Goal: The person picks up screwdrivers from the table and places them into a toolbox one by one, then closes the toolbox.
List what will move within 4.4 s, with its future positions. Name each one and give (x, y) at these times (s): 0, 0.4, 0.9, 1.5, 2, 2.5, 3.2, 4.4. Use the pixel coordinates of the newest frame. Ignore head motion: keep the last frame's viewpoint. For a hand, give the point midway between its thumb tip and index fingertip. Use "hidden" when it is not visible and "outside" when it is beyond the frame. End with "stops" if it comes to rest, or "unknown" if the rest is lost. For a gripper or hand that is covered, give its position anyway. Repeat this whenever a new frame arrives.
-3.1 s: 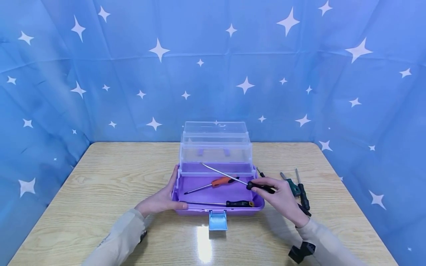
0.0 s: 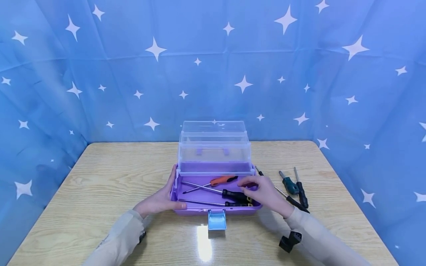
right hand: (245, 188) (259, 185) (268, 183) (277, 183) (284, 181) (294, 181) (301, 185) (307, 189)

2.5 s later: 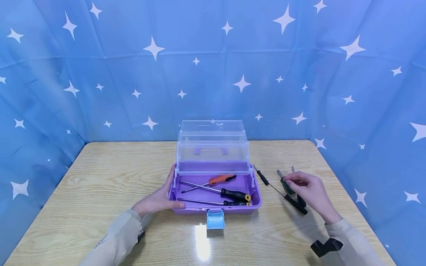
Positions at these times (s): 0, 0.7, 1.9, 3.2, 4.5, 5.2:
medium screwdriver with black ribbed handle: (298, 185) (298, 185) (298, 185) (298, 184) (301, 175) (290, 174)
right hand: (291, 180) (299, 184) (305, 188) (308, 191) (313, 182) (302, 180)

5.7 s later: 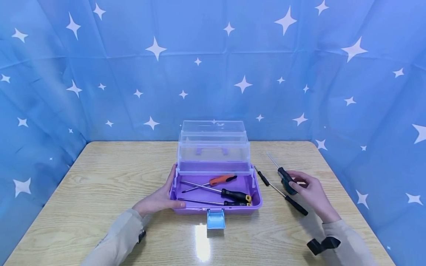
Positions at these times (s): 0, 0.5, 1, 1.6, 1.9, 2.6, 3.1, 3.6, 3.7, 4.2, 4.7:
medium screwdriver with black ribbed handle: (282, 171) (276, 169) (271, 169) (266, 167) (261, 165) (252, 164) (242, 162) (237, 159) (235, 159) (228, 161) (222, 165)
right hand: (294, 176) (288, 175) (284, 174) (279, 172) (275, 169) (267, 166) (257, 163) (251, 160) (249, 160) (242, 161) (236, 165)

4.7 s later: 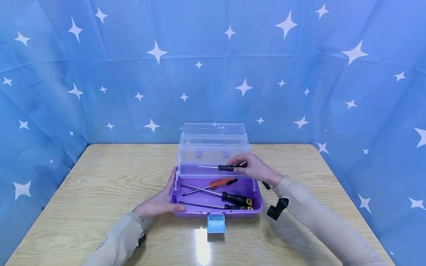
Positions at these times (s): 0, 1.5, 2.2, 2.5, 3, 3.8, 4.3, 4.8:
right hand: (236, 167) (247, 166) (260, 170) (269, 174) (283, 185) (292, 196) (296, 199) (296, 203)

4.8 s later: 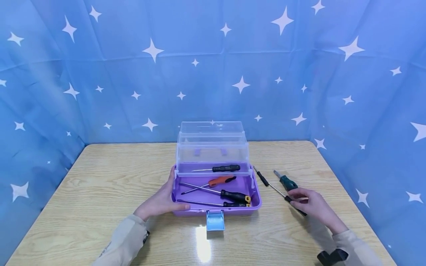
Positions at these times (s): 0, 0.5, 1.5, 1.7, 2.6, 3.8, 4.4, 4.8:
medium screwdriver with slim black handle: (288, 198) (287, 198) (289, 191) (288, 189) (283, 182) (281, 181) (278, 177) (275, 174)
right hand: (294, 199) (295, 202) (298, 195) (297, 192) (293, 185) (291, 183) (287, 180) (284, 176)

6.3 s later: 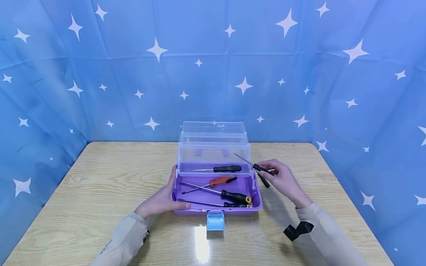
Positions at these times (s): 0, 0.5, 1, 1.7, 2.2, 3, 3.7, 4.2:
medium screwdriver with slim black handle: (256, 166) (250, 163) (242, 160) (230, 157) (222, 157) stops
right hand: (265, 168) (258, 165) (251, 162) (238, 158) (231, 158) (230, 160) (243, 158) (256, 159)

